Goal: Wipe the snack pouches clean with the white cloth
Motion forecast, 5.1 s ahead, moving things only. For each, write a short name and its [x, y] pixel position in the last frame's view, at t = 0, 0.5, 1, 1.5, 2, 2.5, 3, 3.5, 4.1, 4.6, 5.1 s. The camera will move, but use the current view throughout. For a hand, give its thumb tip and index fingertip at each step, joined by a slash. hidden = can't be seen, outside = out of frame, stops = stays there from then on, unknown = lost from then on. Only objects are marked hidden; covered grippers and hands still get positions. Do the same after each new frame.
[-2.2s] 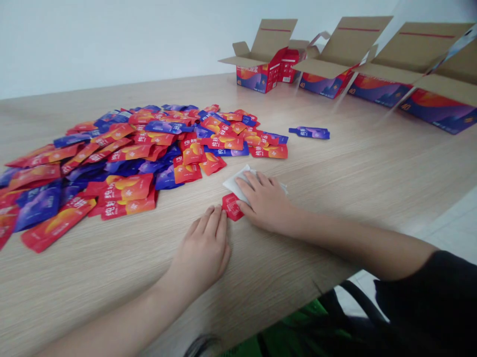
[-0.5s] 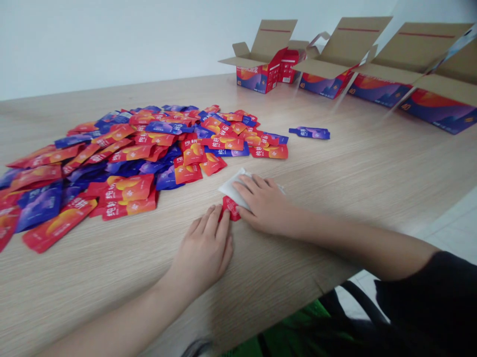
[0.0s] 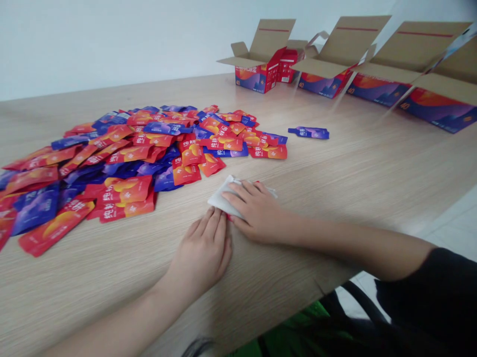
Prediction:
white cloth: [233, 196] [227, 202] [228, 201] [228, 201] [230, 201] [235, 196] [235, 196] [239, 192] [232, 199] [238, 194] [242, 190]
right hand: [231, 216]/[225, 194] [228, 225]/[220, 201] [228, 226]/[221, 202] [227, 225]/[221, 202] [229, 223]/[223, 200] [229, 218]/[227, 195] [231, 218]/[227, 196] [234, 213]/[230, 193] [230, 222]/[224, 198] [233, 216]/[229, 193] [237, 212]/[232, 191]

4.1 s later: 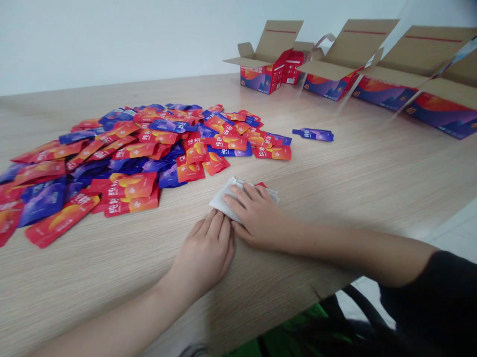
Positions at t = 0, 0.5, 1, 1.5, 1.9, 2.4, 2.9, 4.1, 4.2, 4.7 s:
white cloth: [235, 198] [241, 193] [245, 189] [247, 189] [251, 185] [249, 187] [244, 189] [253, 183] stops
right hand: [232, 221]/[227, 197] [236, 215]/[232, 192] [239, 211]/[235, 190] [239, 210]/[236, 189] [243, 204]/[241, 183] [240, 207]/[239, 185] [239, 211]/[236, 188] [243, 203]/[244, 181] [239, 209]/[240, 185] [240, 207]/[242, 184]

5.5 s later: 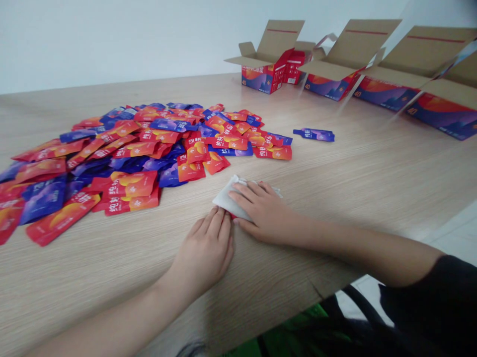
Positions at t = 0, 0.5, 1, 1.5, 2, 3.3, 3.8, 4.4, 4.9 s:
white cloth: [237, 196] [235, 198] [240, 196] [242, 193] [246, 189] [249, 185] [244, 189] [248, 186] [239, 194]
right hand: [235, 219]/[231, 194] [233, 222]/[229, 197] [233, 221]/[233, 194] [235, 217]/[235, 191] [236, 214]/[238, 189] [241, 206]/[240, 185] [239, 210]/[237, 188] [240, 208]/[240, 185] [236, 215]/[233, 191]

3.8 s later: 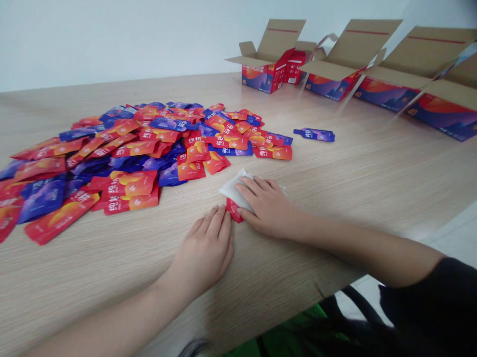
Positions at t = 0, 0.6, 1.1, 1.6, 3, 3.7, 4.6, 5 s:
white cloth: [244, 188] [248, 186] [239, 193] [235, 197] [251, 184] [241, 192] [252, 182] [243, 189]
right hand: [239, 210]/[236, 187] [240, 207]/[240, 184] [236, 215]/[233, 191] [232, 221]/[229, 195] [241, 208]/[242, 183] [234, 217]/[234, 191] [245, 202]/[244, 181] [238, 211]/[238, 187]

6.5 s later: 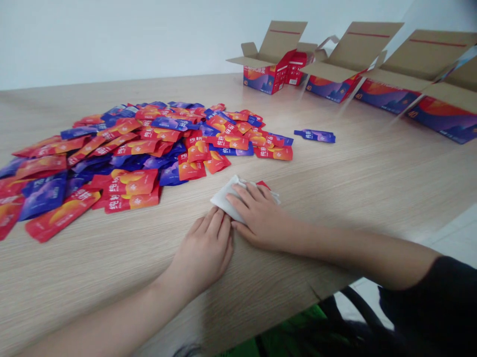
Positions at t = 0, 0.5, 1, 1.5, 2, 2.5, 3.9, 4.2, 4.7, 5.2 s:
white cloth: [236, 197] [239, 194] [250, 185] [254, 180] [254, 181] [244, 190] [252, 183] [238, 197] [250, 186] [259, 175]
right hand: [232, 222]/[229, 197] [234, 218]/[232, 193] [240, 207]/[241, 184] [245, 200]/[246, 179] [244, 202]/[245, 180] [239, 211]/[237, 188] [243, 205]/[246, 180] [234, 222]/[232, 194] [239, 209]/[241, 184] [252, 191]/[251, 172]

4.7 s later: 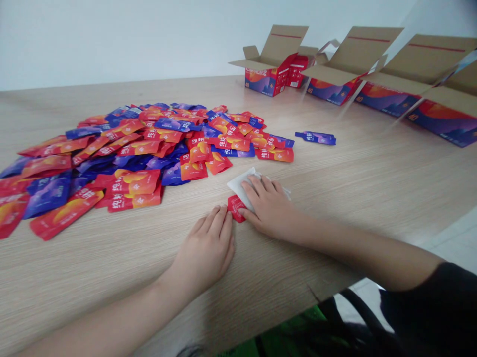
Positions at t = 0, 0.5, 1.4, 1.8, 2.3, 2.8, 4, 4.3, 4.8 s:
white cloth: [251, 186] [261, 176] [254, 182] [261, 176] [268, 174] [268, 174] [264, 176] [268, 170] [235, 194]
red snack pouch: [241, 205] [243, 205] [231, 205] [239, 205] [237, 213] [234, 213] [236, 207] [239, 209] [237, 212]
left hand: [231, 236]/[233, 215] [230, 235]/[231, 218] [225, 218]/[217, 204] [217, 213]/[219, 216] [219, 232]/[228, 226] [214, 242]/[221, 222] [215, 244]/[223, 221] [219, 245]/[229, 223] [223, 250]/[232, 228]
right hand: [240, 210]/[242, 185] [253, 192]/[252, 173] [251, 193]/[246, 174] [259, 191]/[253, 174] [251, 198]/[244, 193] [255, 212]/[249, 207] [259, 190]/[255, 167] [276, 177]/[261, 162] [236, 214]/[233, 190]

